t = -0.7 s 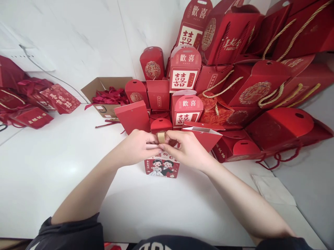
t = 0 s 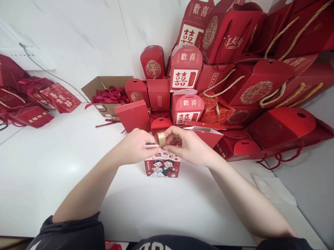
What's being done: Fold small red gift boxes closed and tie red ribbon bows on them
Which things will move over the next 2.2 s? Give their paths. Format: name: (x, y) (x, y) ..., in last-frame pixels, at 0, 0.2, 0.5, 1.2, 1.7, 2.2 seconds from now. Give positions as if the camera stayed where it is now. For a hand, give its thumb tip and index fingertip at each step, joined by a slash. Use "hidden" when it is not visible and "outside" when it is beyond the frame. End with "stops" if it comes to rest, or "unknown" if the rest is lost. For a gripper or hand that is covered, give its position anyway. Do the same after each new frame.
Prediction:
left hand: (158, 149)/(147, 154) (160, 148)/(152, 154) (161, 148)/(156, 153) (164, 151)/(153, 153) (161, 149)/(148, 153) (163, 153)/(157, 152)

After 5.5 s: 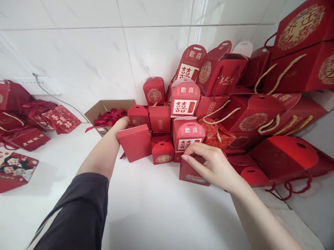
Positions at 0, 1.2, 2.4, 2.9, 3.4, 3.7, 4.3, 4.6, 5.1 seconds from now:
dark red handle strap: hidden hidden hidden hidden hidden (99, 107) (94, 106) (90, 106) (190, 188)
right hand: (186, 156)/(189, 163) (187, 160)/(187, 165) (185, 157)/(187, 163) (184, 157)/(186, 163) (184, 157)/(185, 162) (183, 159)/(186, 165) (184, 162)/(187, 167) (188, 158)/(188, 162) (202, 199)/(196, 192)

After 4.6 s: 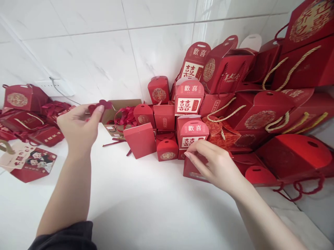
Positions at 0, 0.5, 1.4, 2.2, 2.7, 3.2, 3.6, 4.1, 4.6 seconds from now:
plain red gift box with window: (140, 140) (140, 140) (140, 140) (140, 140) (140, 140) (140, 140) (144, 143) (143, 150) (157, 176)
dark red handle strap: (100, 106) (190, 181) (185, 196) (176, 165) (178, 163) (185, 173) (190, 154) (192, 153) (178, 186)
left hand: (104, 111)/(102, 106) (183, 185)/(189, 186) (183, 200)/(178, 193) (179, 172)/(177, 177) (175, 168)/(175, 173) (174, 180)/(182, 183) (145, 139)/(140, 124) (136, 150)/(128, 146) unknown
right hand: (190, 155)/(191, 158) (201, 191)/(195, 185) (192, 205)/(189, 202) (186, 172)/(183, 175) (191, 170)/(185, 173) (184, 175)/(186, 171) (190, 166)/(188, 164) (194, 165)/(191, 147) (182, 187)/(167, 180)

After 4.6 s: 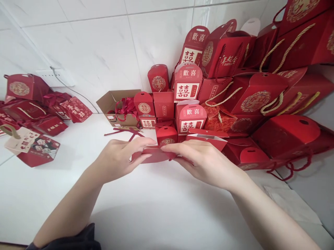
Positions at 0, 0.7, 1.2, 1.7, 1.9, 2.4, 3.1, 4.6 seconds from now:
plain red gift box with window: (154, 154) (170, 163) (170, 167) (169, 166) (169, 167) (165, 168) (168, 172) (169, 176)
dark red handle strap: (173, 157) (177, 138) (165, 143) (164, 141) (164, 142) (162, 145) (158, 156) (161, 158)
right hand: (177, 158)/(163, 151) (179, 144)/(174, 135) (171, 152)/(175, 150) (172, 149)/(177, 148) (173, 150)/(174, 149) (172, 153)/(171, 155) (169, 158)/(165, 160) (167, 168)/(169, 168)

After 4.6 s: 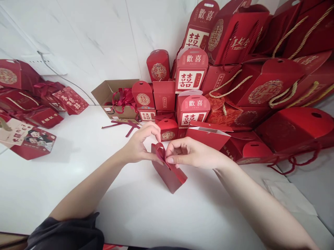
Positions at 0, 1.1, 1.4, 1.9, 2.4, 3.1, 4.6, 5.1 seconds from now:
plain red gift box with window: (169, 170) (166, 156) (167, 156) (166, 157) (166, 158) (166, 157) (152, 159) (87, 144)
dark red handle strap: (161, 152) (165, 135) (168, 136) (166, 136) (165, 136) (166, 136) (135, 138) hidden
left hand: (164, 163)/(159, 143) (162, 146)/(160, 149) (164, 147)/(164, 142) (166, 145)/(159, 151) (165, 145)/(163, 148) (164, 145)/(164, 145) (145, 152)/(127, 153) unknown
right hand: (167, 162)/(169, 162) (170, 138)/(168, 141) (172, 139)/(173, 139) (170, 141)/(173, 137) (169, 147)/(172, 139) (171, 143)/(172, 136) (188, 132)/(181, 128) (209, 118)/(205, 117)

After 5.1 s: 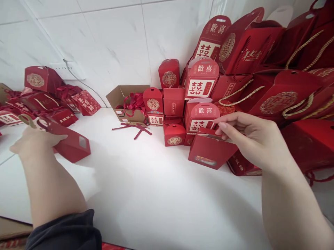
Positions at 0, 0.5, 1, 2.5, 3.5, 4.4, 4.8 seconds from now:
plain red gift box with window: (103, 144) (65, 132) stops
dark red handle strap: hidden hidden (125, 102) (185, 159) (187, 155) (183, 139) (185, 138)
right hand: (220, 126)/(215, 124) (219, 125)/(214, 125) (226, 122)/(221, 121) (193, 159)/(188, 162) (188, 149)/(189, 155) (189, 147)/(185, 145) (191, 145)/(187, 146)

